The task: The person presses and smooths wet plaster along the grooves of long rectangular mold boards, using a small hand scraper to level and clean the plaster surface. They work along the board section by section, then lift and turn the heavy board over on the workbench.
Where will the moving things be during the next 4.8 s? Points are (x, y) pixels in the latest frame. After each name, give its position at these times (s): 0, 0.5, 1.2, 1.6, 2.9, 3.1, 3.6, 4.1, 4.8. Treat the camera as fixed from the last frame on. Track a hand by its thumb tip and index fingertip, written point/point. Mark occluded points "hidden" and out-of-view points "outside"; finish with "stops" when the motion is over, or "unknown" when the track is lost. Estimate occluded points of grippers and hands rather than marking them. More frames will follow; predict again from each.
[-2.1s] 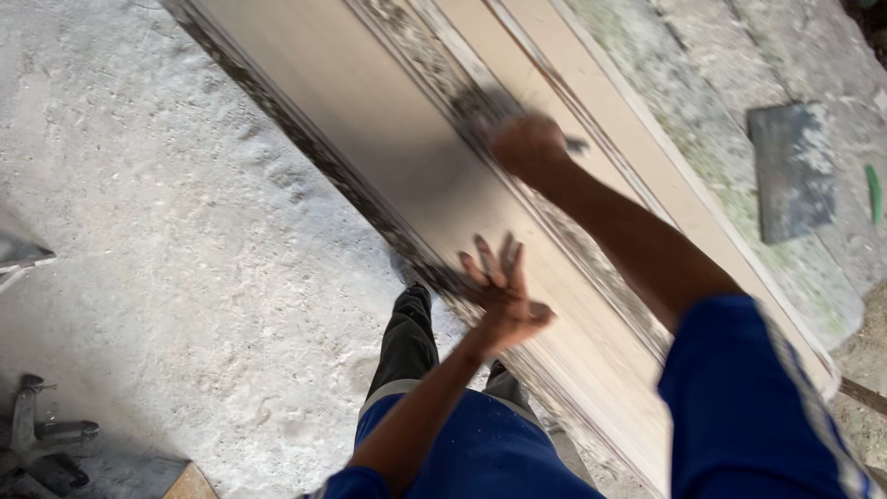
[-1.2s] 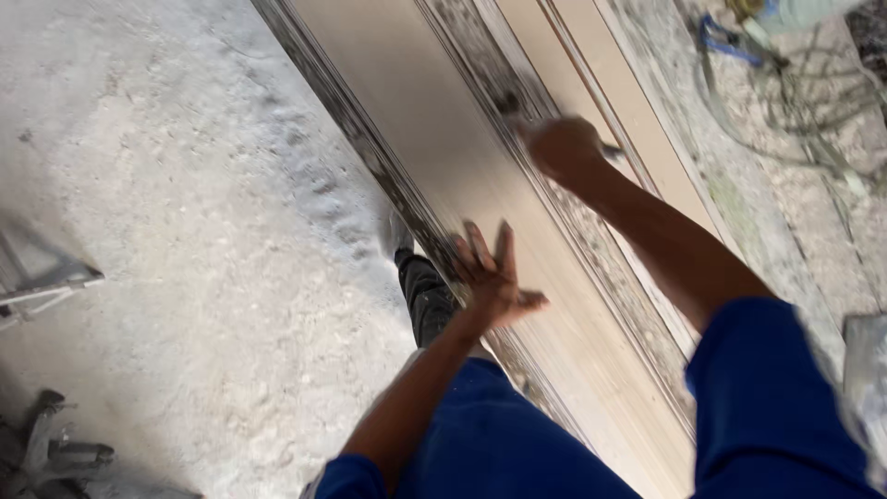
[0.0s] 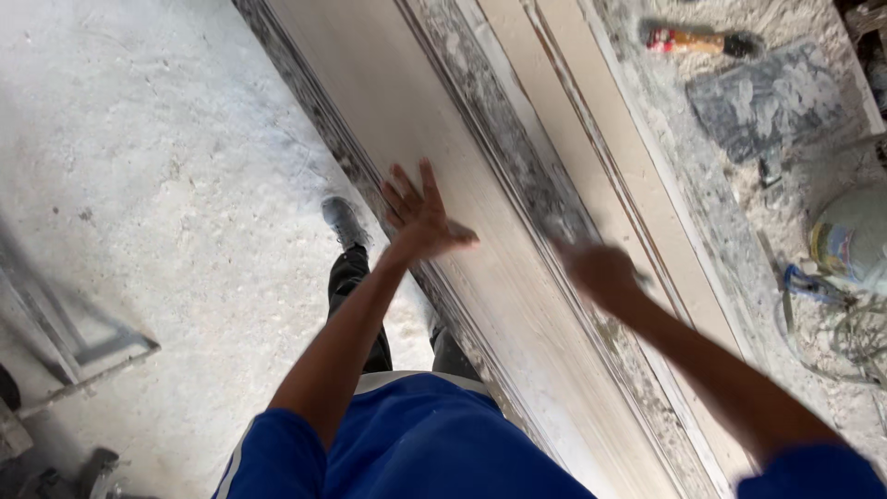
small metal hand scraper: (582, 249) (481, 28) (506, 74) (462, 28) outside outside outside outside outside
left hand: (479, 244)/(418, 163) (488, 300)/(463, 211) outside outside (320, 46)/outside (311, 47)/outside outside outside outside
right hand: (570, 236)/(544, 209) (471, 39)/(443, 12) (502, 82)/(485, 70) (448, 22)/outside outside outside outside outside (257, 6)/(271, 11)

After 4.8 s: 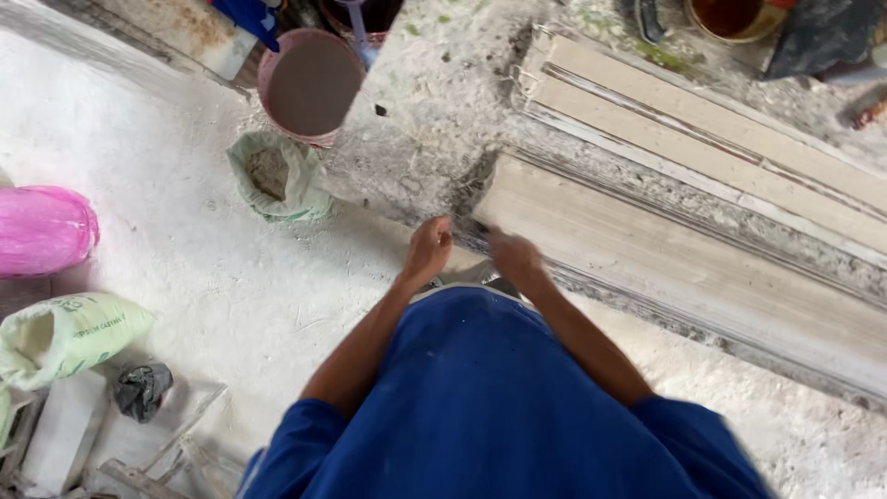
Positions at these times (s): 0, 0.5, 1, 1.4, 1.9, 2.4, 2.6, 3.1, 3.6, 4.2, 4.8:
small metal hand scraper: (485, 233) (476, 245) (469, 272) (460, 283) (465, 275) (462, 274) (462, 272) (463, 267) (448, 274) (458, 277) (456, 286)
left hand: (446, 230)/(447, 216) (446, 222)/(454, 205) (464, 254)/(479, 240) (459, 271)/(473, 254) (455, 271)/(476, 247) (462, 263)/(484, 244) (459, 266)/(482, 238) (470, 254)/(491, 232) (477, 245)/(478, 243) (472, 245)/(474, 241) (461, 257)/(476, 253)
right hand: (503, 247)/(505, 242) (486, 256)/(483, 246) (466, 276)/(468, 280) (461, 279)/(462, 285) (464, 273)/(465, 282) (453, 260)/(456, 267) (468, 260)/(470, 271) (465, 251)/(458, 264) (468, 242)/(469, 252) (476, 248)/(473, 261) (481, 242)/(484, 257)

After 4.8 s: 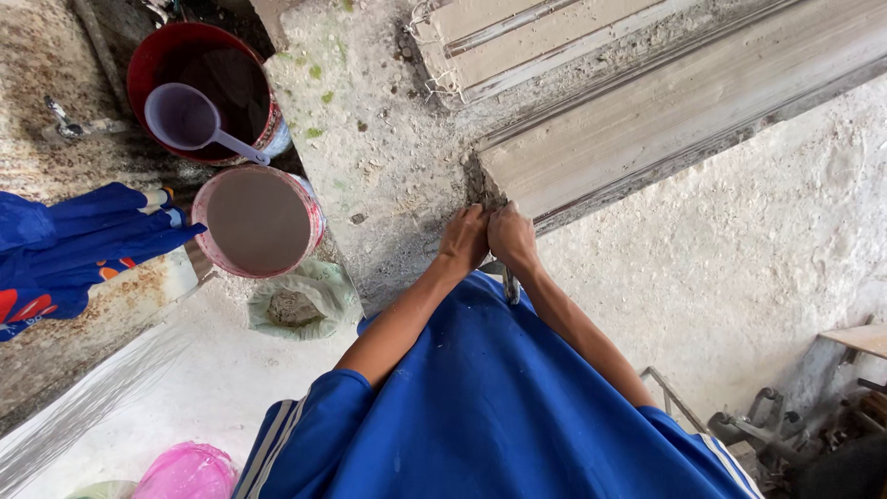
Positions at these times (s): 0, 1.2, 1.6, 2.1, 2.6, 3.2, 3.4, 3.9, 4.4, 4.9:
small metal hand scraper: (507, 252) (512, 225) (499, 243) (522, 240) (511, 234) (497, 210) (497, 212) (500, 209) (551, 169) (504, 281)
left hand: (489, 228)/(497, 214) (492, 198)/(492, 197) (488, 202)/(487, 202) (500, 210)/(500, 213) (495, 210)/(493, 213) (480, 158)/(478, 156) (480, 156)/(478, 158) (479, 157)/(480, 155) (480, 191)/(468, 156) (455, 176)/(466, 140)
right hand: (494, 204)/(504, 210) (507, 210)/(513, 220) (493, 201)/(502, 211) (499, 199)/(508, 205) (491, 210)/(499, 206) (481, 188)/(486, 190) (476, 190)/(487, 190) (481, 190)/(486, 191) (520, 133)/(524, 145) (497, 295)/(503, 264)

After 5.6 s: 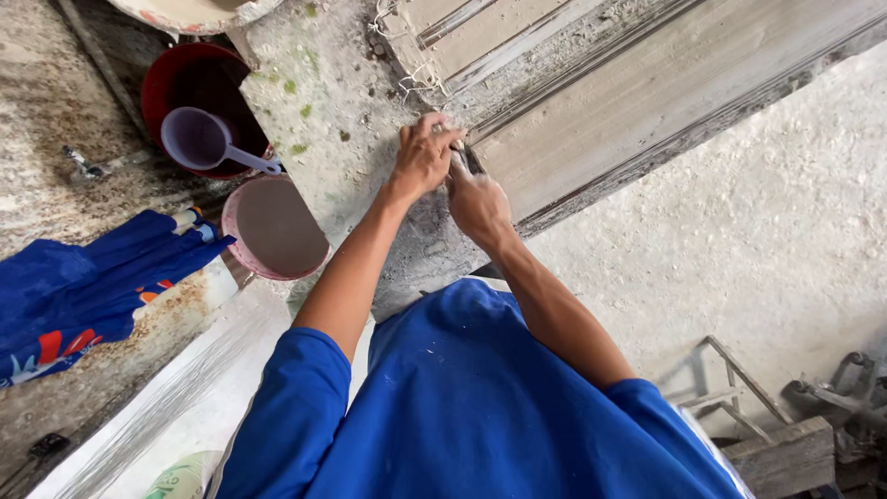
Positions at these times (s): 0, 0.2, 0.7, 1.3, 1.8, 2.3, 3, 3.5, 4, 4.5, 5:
small metal hand scraper: (470, 166) (478, 245) (487, 236) (480, 233) (442, 197) (408, 165) (440, 205) (360, 187) (432, 265) (579, 222) (580, 218)
left hand: (454, 149)/(469, 135) (444, 152)/(455, 132) (447, 161)/(457, 140) (433, 153)/(447, 126) (408, 144)/(415, 115) (368, 169)/(361, 143) (343, 238)/(359, 226) (345, 234)/(366, 219) (330, 288)/(342, 286) (332, 256)/(294, 238) (490, 175)/(477, 124)
right hand: (459, 198)/(455, 177) (476, 257)/(472, 228) (479, 242)/(487, 212) (471, 242)/(474, 211) (437, 215)/(438, 185) (409, 194)/(405, 158) (440, 226)/(441, 216) (388, 195)/(379, 186) (452, 275)/(450, 262) (594, 189)/(582, 202) (610, 167)/(592, 175)

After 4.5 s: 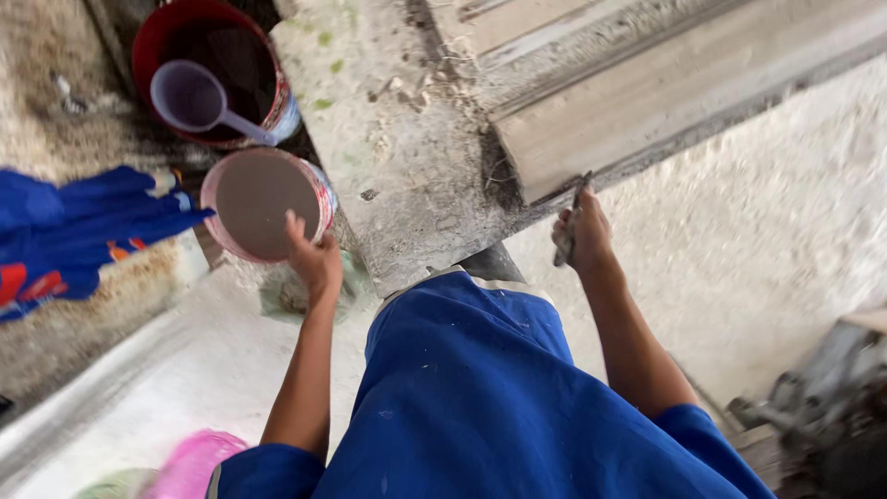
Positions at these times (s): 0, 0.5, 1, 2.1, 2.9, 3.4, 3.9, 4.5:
small metal hand scraper: (572, 219) (576, 214) (593, 198) (772, 125) outside (791, 91) outside outside
left hand: (328, 235)/(288, 214) (499, 164)/(491, 113) (529, 185)/(515, 122) (701, 89)/(711, 26) (731, 79)/(737, 39) outside (827, 42)/outside (828, 30)/outside
right hand: (589, 188)/(576, 201) (607, 167)/(589, 175) (642, 158)/(616, 161) (821, 72)/(786, 79) outside (835, 57)/(796, 73) outside outside

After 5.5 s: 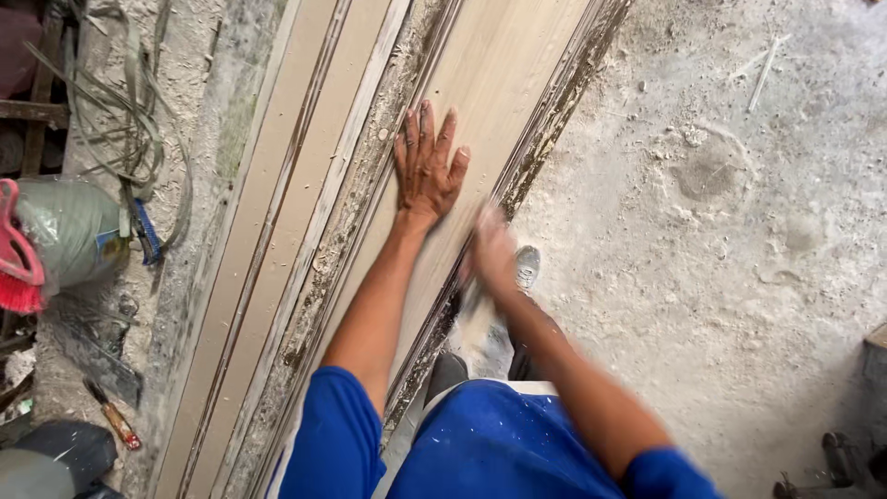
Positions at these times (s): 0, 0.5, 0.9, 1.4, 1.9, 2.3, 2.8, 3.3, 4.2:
small metal hand scraper: (474, 266) (470, 274) outside outside (604, 32) outside outside outside outside
left hand: (472, 142)/(453, 95) (472, 163)/(448, 121) (472, 170)/(451, 131) (468, 187)/(447, 150) (526, 67)/(483, 19) (579, 38)/outside (555, 63)/(489, 0) (554, 50)/outside (559, 9)/outside
right hand: (478, 217)/(466, 248) (488, 195)/(493, 186) outside outside outside outside outside outside outside

